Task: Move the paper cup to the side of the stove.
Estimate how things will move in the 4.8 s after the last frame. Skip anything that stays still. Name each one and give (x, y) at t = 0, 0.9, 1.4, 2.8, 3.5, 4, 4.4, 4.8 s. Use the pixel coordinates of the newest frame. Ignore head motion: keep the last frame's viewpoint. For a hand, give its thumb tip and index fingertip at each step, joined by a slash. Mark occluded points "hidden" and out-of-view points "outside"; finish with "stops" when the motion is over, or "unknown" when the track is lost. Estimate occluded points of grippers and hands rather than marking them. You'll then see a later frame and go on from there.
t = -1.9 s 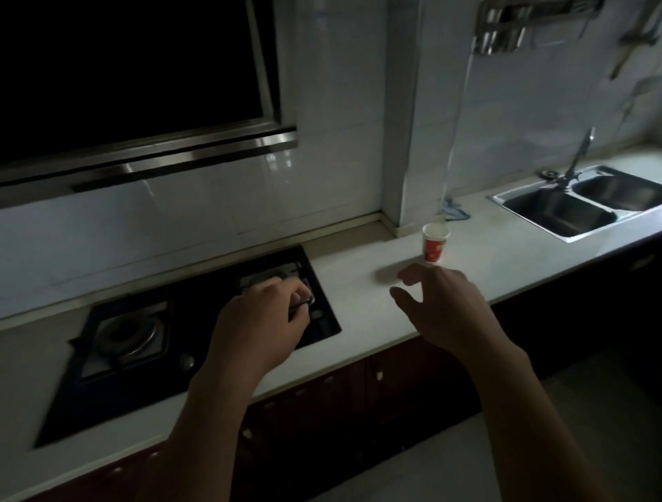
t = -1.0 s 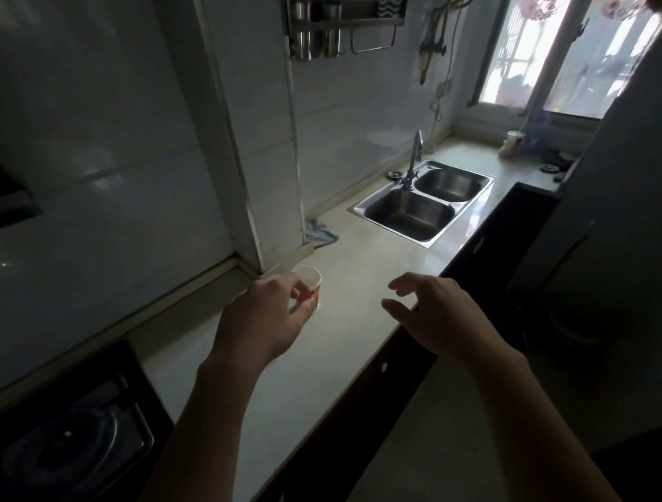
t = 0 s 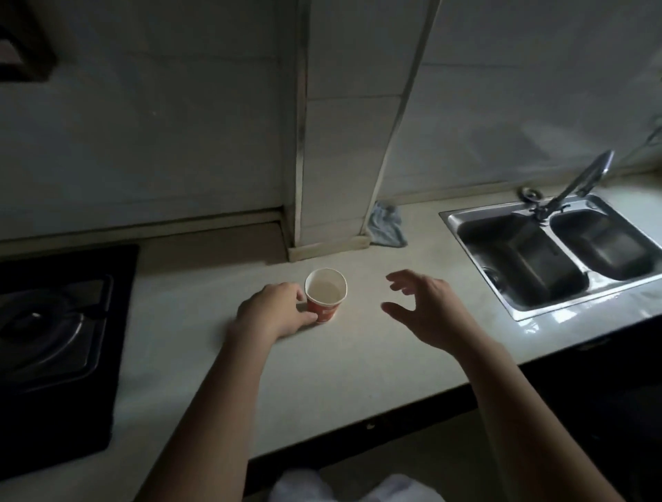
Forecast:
red and white paper cup: (326, 294) (326, 292) (327, 290) (189, 276) (157, 277) stops
left hand: (318, 315)/(303, 298) (315, 320)/(301, 284) (332, 312)/(311, 275) (207, 296)/(174, 268) (177, 288)/(142, 275) (171, 314)/(137, 303) (237, 303)/(229, 298) (352, 264)/(346, 261)
right hand: (382, 306)/(387, 279) (336, 311)/(335, 270) (331, 306)/(329, 270) (194, 293)/(188, 257) (159, 294)/(153, 259) (168, 289)/(179, 262) (266, 268)/(269, 269) (388, 257)/(389, 262)

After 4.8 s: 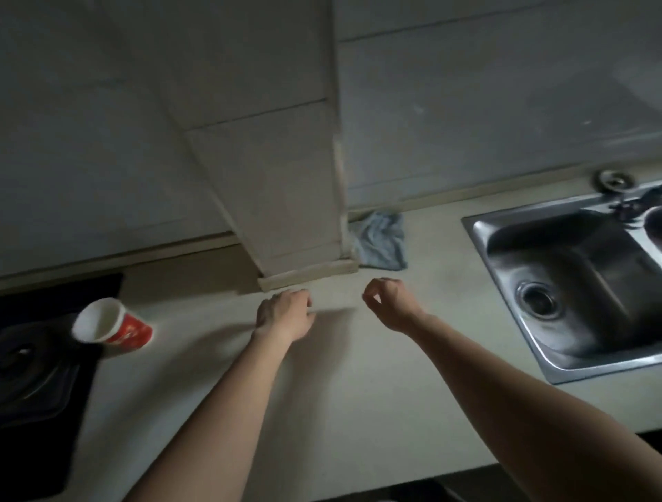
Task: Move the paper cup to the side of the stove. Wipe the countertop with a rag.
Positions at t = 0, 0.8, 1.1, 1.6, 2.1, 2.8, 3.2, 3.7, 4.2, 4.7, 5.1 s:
blue-grey rag: (380, 240) (392, 231) (401, 280) (217, 444) (154, 453) (139, 426) (135, 403) (189, 359) (283, 328) (248, 354) (220, 323)
left hand: (314, 308)/(310, 301) (386, 282)/(381, 250) (382, 269)/(383, 268) (159, 414)/(156, 451) (143, 477)/(123, 446) (139, 448)/(120, 420) (123, 430)/(130, 405) (169, 380)/(180, 354) (269, 346)/(272, 330) (237, 375)/(238, 354) (207, 339)/(206, 319)
right hand: (364, 296)/(368, 301) (407, 247)/(403, 247) (418, 243)/(419, 244) (241, 381)/(238, 393) outside/(135, 460) (134, 471)/(119, 425) (110, 439)/(115, 399) (170, 387)/(179, 352) (275, 353)/(278, 319) (227, 372)/(237, 346) (204, 344)/(208, 314)

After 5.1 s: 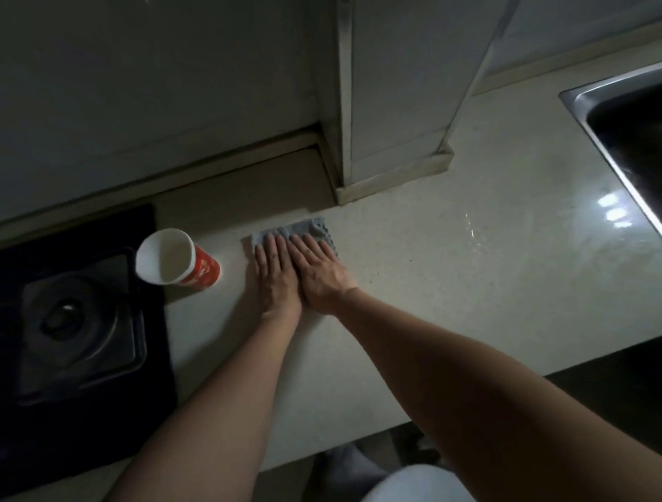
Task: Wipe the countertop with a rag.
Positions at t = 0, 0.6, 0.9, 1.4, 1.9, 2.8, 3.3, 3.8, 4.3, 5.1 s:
blue-grey rag: (294, 248) (391, 214) (426, 205) (346, 281) (326, 358) (510, 308) (388, 336) (369, 293) (468, 230) (382, 229)
left hand: (285, 268)/(274, 246) (384, 234)/(374, 218) (415, 221)/(406, 199) (336, 302)/(325, 278) (322, 381)/(311, 353) (511, 330)/(478, 297) (398, 358)/(362, 329) (366, 317)/(350, 299) (463, 253)/(447, 240) (379, 258)/(356, 232)
right hand: (293, 272)/(287, 238) (398, 238)/(389, 207) (427, 228)/(424, 195) (349, 311)/(340, 273) (336, 391)/(322, 351) (518, 333)/(506, 294) (393, 353)/(376, 321) (379, 316)/(356, 286) (484, 247)/(459, 224) (392, 244)/(375, 219)

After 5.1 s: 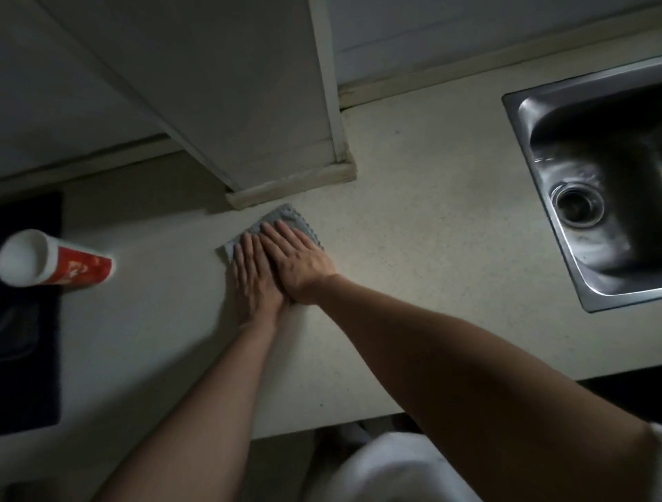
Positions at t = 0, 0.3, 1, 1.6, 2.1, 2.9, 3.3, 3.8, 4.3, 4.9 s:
blue-grey rag: (274, 239) (331, 208) (384, 210) (303, 344) (430, 305) (416, 313) (377, 249) (489, 197) (468, 241) (422, 159)
left hand: (276, 268)/(251, 240) (323, 227)/(314, 202) (373, 226)/(365, 196) (296, 371)/(281, 336) (427, 336)/(399, 294) (415, 346)/(387, 320) (361, 278)/(345, 248) (472, 213)/(467, 179) (443, 263)/(438, 229) (411, 193)/(394, 171)
right hand: (271, 260)/(261, 231) (334, 222)/(325, 193) (380, 222)/(377, 192) (303, 373)/(290, 336) (435, 327)/(418, 291) (422, 339)/(402, 304) (376, 271)/(364, 238) (485, 216)/(485, 182) (451, 263)/(459, 221) (421, 173)/(408, 146)

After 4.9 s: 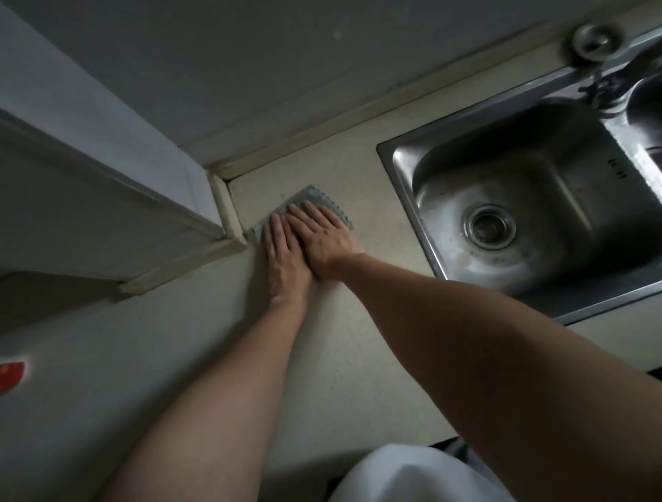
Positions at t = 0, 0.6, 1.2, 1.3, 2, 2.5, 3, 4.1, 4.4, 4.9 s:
blue-grey rag: (303, 220) (379, 220) (302, 204) (313, 184) (314, 240) (319, 364) (384, 232) (332, 410) (408, 372) (396, 350)
left hand: (298, 255)/(283, 234) (367, 237)/(360, 203) (306, 234)/(279, 208) (317, 209)/(292, 177) (318, 267)/(298, 231) (318, 385)/(291, 353) (386, 256)/(365, 218) (330, 445)/(324, 404) (402, 388)/(387, 353) (388, 368)/(365, 331)
right hand: (299, 237)/(286, 211) (378, 236)/(374, 201) (301, 217)/(284, 193) (316, 196)/(302, 171) (317, 257)/(304, 228) (323, 389)/(305, 351) (390, 249)/(380, 216) (337, 440)/(318, 401) (415, 395)/(398, 355) (400, 376)/(380, 327)

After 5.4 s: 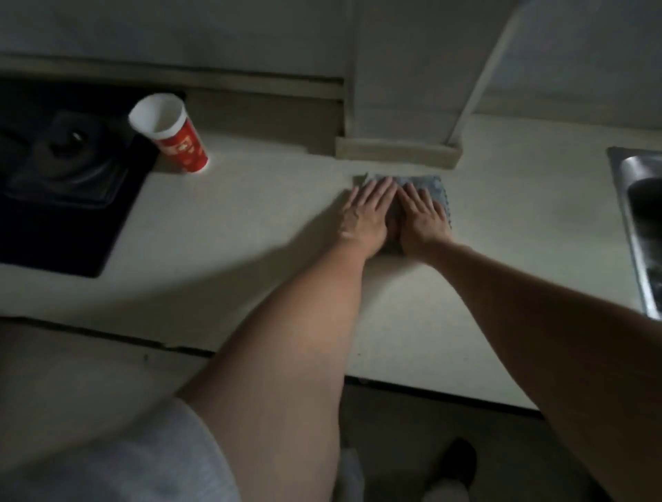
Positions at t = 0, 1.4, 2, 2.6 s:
blue-grey rag: (401, 207) (589, 304) (557, 250) (522, 137)
left hand: (381, 218)/(391, 186) (586, 319)/(565, 276) (543, 260)/(535, 223) (511, 147)/(508, 116)
right hand: (398, 215)/(401, 182) (586, 326)/(582, 286) (556, 265)/(557, 230) (520, 145)/(524, 125)

